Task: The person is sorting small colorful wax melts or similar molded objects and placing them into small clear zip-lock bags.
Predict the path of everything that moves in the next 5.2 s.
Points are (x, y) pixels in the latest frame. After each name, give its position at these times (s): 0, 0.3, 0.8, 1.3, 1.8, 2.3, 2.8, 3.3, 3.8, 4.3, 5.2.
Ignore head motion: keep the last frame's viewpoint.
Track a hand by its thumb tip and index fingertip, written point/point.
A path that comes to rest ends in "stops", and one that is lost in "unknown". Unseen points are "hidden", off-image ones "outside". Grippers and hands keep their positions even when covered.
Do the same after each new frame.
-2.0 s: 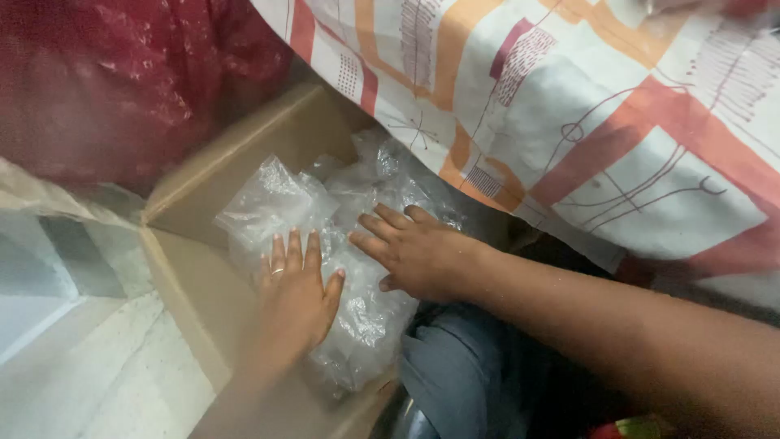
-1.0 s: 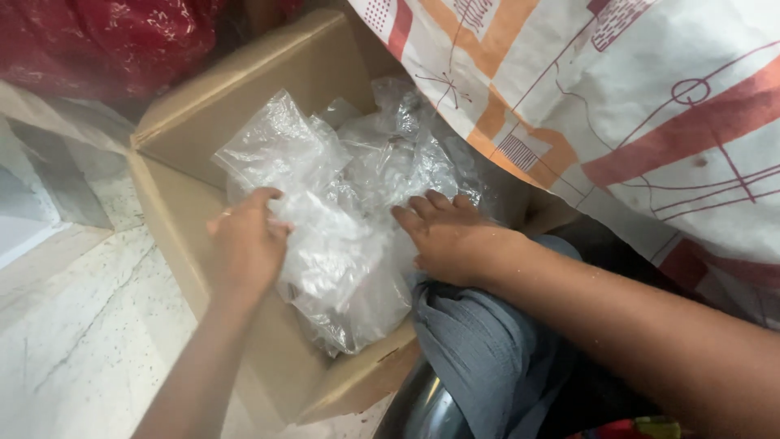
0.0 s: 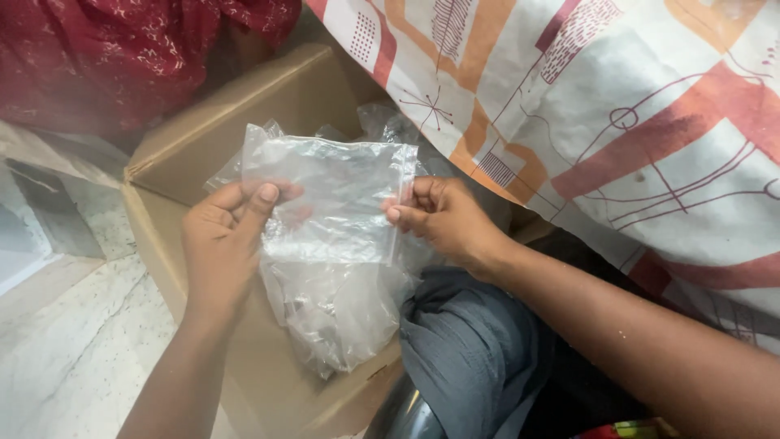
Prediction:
clear zip-lock bag: (331, 201) (337, 198) (399, 175) (409, 196) hidden hidden hidden hidden hidden hidden hidden
clear zip-lock bag: hidden (332, 288) (330, 271) (337, 277) (425, 250) outside outside outside outside outside outside
left hand: (272, 189)/(287, 187) (277, 199)/(287, 195) (307, 252)/(293, 222) (307, 236)/(295, 206) (452, 198)/(460, 146) outside unknown
right hand: (388, 214)/(387, 213) (398, 211)/(380, 189) (430, 192)/(441, 153) (368, 293)/(364, 252) (474, 241)/(500, 164) outside outside outside outside outside outside

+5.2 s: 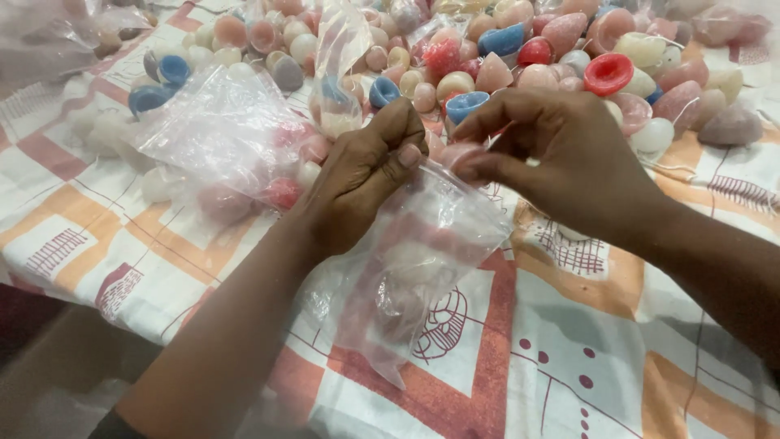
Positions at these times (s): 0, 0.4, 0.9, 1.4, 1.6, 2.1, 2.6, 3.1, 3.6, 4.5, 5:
clear zip-lock bag: (418, 262) (420, 261) (423, 239) (433, 233) (433, 234) (438, 246) stops
brownish-mauve wax piece: (397, 310) (401, 304) (425, 285) (435, 286) stops
small cream wax piece: (406, 262) (400, 258) (396, 233) (406, 235) (406, 236) (432, 237) (434, 236) hidden hidden hidden hidden
pink wax piece: (461, 159) (441, 259) (457, 237) (467, 233) (466, 234) (475, 242) stops
left hand: (420, 147)/(406, 159) (421, 145)/(410, 153) (417, 162)/(405, 104) (411, 147)/(397, 110) (414, 146)/(397, 116) (440, 152)/(420, 109) (446, 155)/(415, 106) (444, 165)/(412, 110) (442, 155)/(398, 105) (444, 163)/(401, 118) (446, 162)/(416, 132)
right hand: (467, 167)/(460, 138) (495, 128)/(482, 177) (510, 207)/(508, 211) (533, 224)/(524, 215) (526, 229)/(524, 217) (465, 173)/(454, 150) (461, 173)/(461, 169) (461, 173)/(455, 172) (470, 178)/(462, 173) (468, 179)/(460, 171) (460, 177)/(455, 173)

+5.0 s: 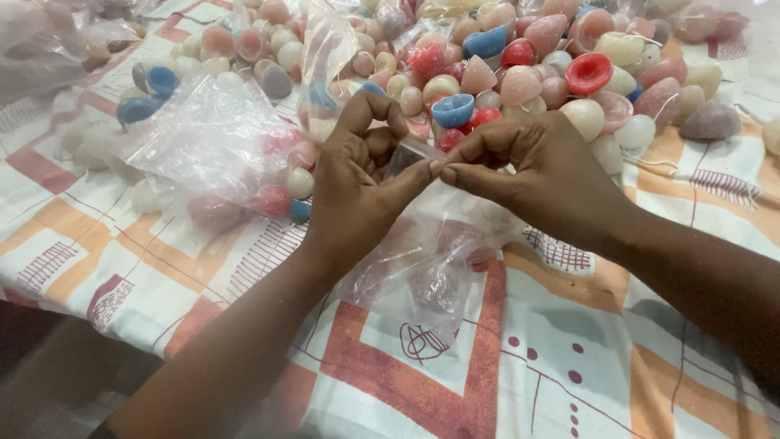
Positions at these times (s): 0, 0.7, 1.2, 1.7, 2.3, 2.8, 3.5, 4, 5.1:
clear zip-lock bag: (427, 244) (426, 242) (429, 232) (417, 229) (413, 229) (410, 221) stops
brownish-mauve wax piece: (434, 287) (435, 285) (438, 276) (439, 272) (439, 269) (435, 261) (432, 254) stops
pink wax piece: (461, 241) (456, 238) (456, 231) (448, 225) (444, 222) (439, 215) (436, 210) (434, 207) (441, 208)
left hand: (435, 163)/(405, 135) (438, 168)/(411, 117) (427, 156)/(403, 115) (433, 164)/(402, 110) (427, 162)/(396, 112) (417, 156)/(384, 111) (410, 148)/(381, 113) (410, 149)/(379, 111) (431, 161)/(398, 118)
right hand: (449, 178)/(445, 174) (453, 183)/(446, 180) (462, 169)/(458, 176) (458, 174)/(458, 176) (463, 172)/(462, 172) (467, 166)/(464, 167) (478, 154)/(471, 155) (479, 161)/(486, 160) (455, 170)/(458, 163)

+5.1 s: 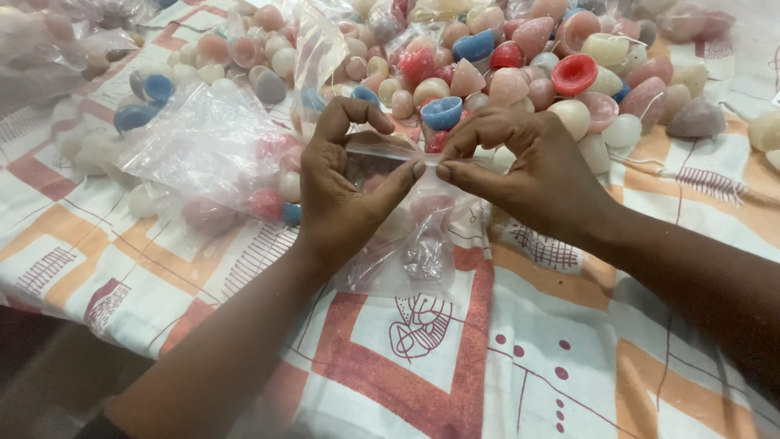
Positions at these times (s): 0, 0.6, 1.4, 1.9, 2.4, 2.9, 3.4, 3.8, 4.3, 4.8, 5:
clear zip-lock bag: (402, 222) (409, 229) (393, 206) (401, 205) (407, 204) (418, 218) (410, 214) (401, 204) (391, 197) (284, 207) (212, 201)
brownish-mauve wax piece: (424, 259) (431, 262) (412, 250) (411, 248) (417, 247) (425, 250) (421, 253) (416, 253) (393, 247) (305, 273) (231, 263)
small cream wax piece: hidden hidden (380, 229) (382, 226) (389, 222) (388, 226) (388, 231) (387, 236) (367, 227) (263, 265) (180, 259)
pink wax piece: (430, 213) (434, 217) (413, 207) (415, 201) (423, 199) (422, 204) (420, 209) (418, 214) (401, 208) (297, 240) (226, 224)
left hand: (420, 167)/(385, 126) (428, 174)/(400, 135) (384, 144)/(341, 113) (369, 136)/(345, 87) (374, 130)/(378, 126) (420, 168)/(393, 132) (403, 151)/(347, 116) (362, 125)/(292, 103) (338, 119)/(276, 95) (171, 125)/(194, 132) (140, 119)/(142, 118)
right hand: (444, 176)/(446, 168) (446, 178)/(453, 167) (462, 154)/(467, 155) (478, 160)/(490, 154) (491, 157)/(494, 151) (426, 178)/(429, 155) (430, 170)/(431, 150) (447, 165)/(452, 151) (453, 161)/(484, 155) (360, 145)/(380, 145) (279, 159)/(291, 151)

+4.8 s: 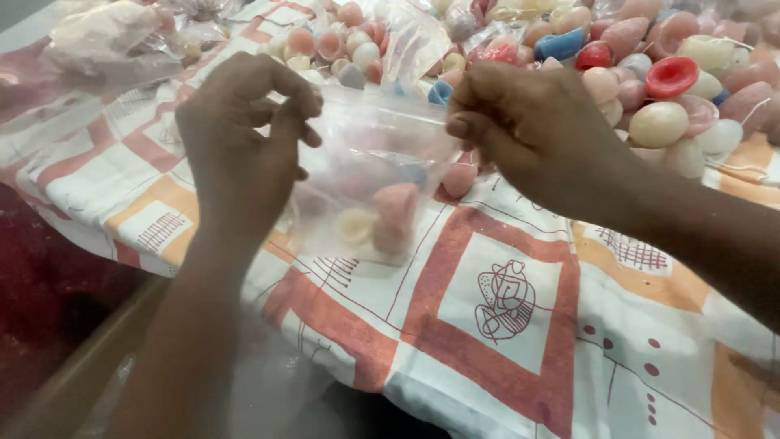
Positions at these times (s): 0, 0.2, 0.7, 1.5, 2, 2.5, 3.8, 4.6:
clear zip-lock bag: (369, 177) (299, 170) (316, 157) (326, 154) stops
clear zip-lock bag with red line: hidden hidden hidden hidden (240, 370) (207, 357) (585, 233) (593, 225)
brownish-mauve wax piece: (391, 237) (317, 226) (331, 215) (351, 201) (351, 201) (351, 201) (351, 201) hidden
small cream wax piece: (355, 226) (275, 219) (291, 209) (314, 195) stops
pink wax piece: (396, 201) (325, 186) hidden hidden hidden hidden (365, 156) (365, 156)
left hand: (288, 93)/(311, 99) (251, 90)/(255, 88) (353, 225)/(319, 136) (213, 399)/(187, 337) (246, 400)/(244, 361) (153, 369)/(149, 375) (601, 171)/(664, 168) (604, 151)/(627, 131)
right hand: (452, 119)/(468, 121) (368, 132)/(378, 125) (336, 216)/(331, 140) (258, 391)/(185, 342) (289, 385)/(280, 373) (231, 375)/(242, 374) (639, 206)/(658, 225) (658, 142)/(667, 124)

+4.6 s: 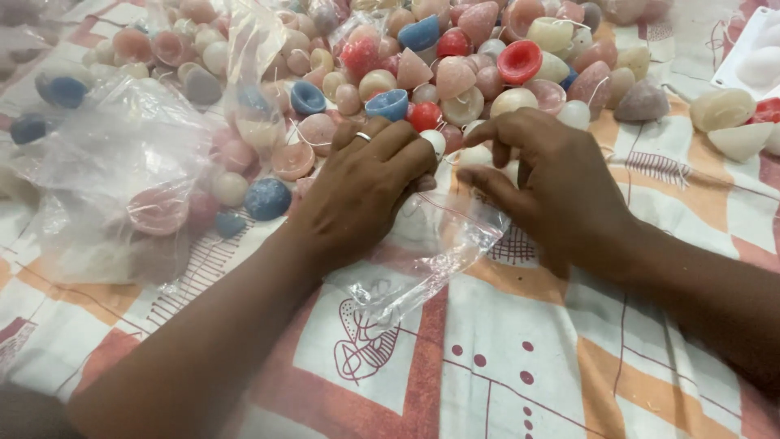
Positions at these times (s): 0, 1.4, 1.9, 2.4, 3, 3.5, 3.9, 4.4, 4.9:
clear zip-lock bag with red line: (429, 254) (446, 248) (449, 250) (448, 240) (438, 224) (430, 217) (432, 212) (433, 210) (433, 178)
small off-white wax piece: hidden hidden (425, 221) (423, 222) (413, 217) (410, 218) (407, 219) (436, 222) (429, 200)
small peach wax piece: hidden (469, 170) (461, 223) (460, 221) (442, 195) (407, 224) (405, 241) (402, 229) (398, 208)
small white wax piece: (475, 157) (475, 157) (475, 157) (475, 157) (482, 154) (459, 157) (437, 192) (453, 175) (452, 163)
left hand: (420, 180)/(435, 160) (444, 181)/(445, 173) (440, 182)/(448, 177) (438, 180)/(439, 180) (421, 157)/(420, 152) (420, 157)/(419, 152) (410, 146)/(409, 142) (420, 148)/(425, 141) (405, 127)/(394, 126)
right hand: (471, 166)/(481, 145) (475, 161)/(454, 140) (467, 182)/(460, 207) (475, 157)/(468, 145) (492, 136)/(484, 126) (486, 148)/(515, 79) (505, 163)/(473, 136) (466, 160)/(482, 110) (484, 153)/(503, 123)

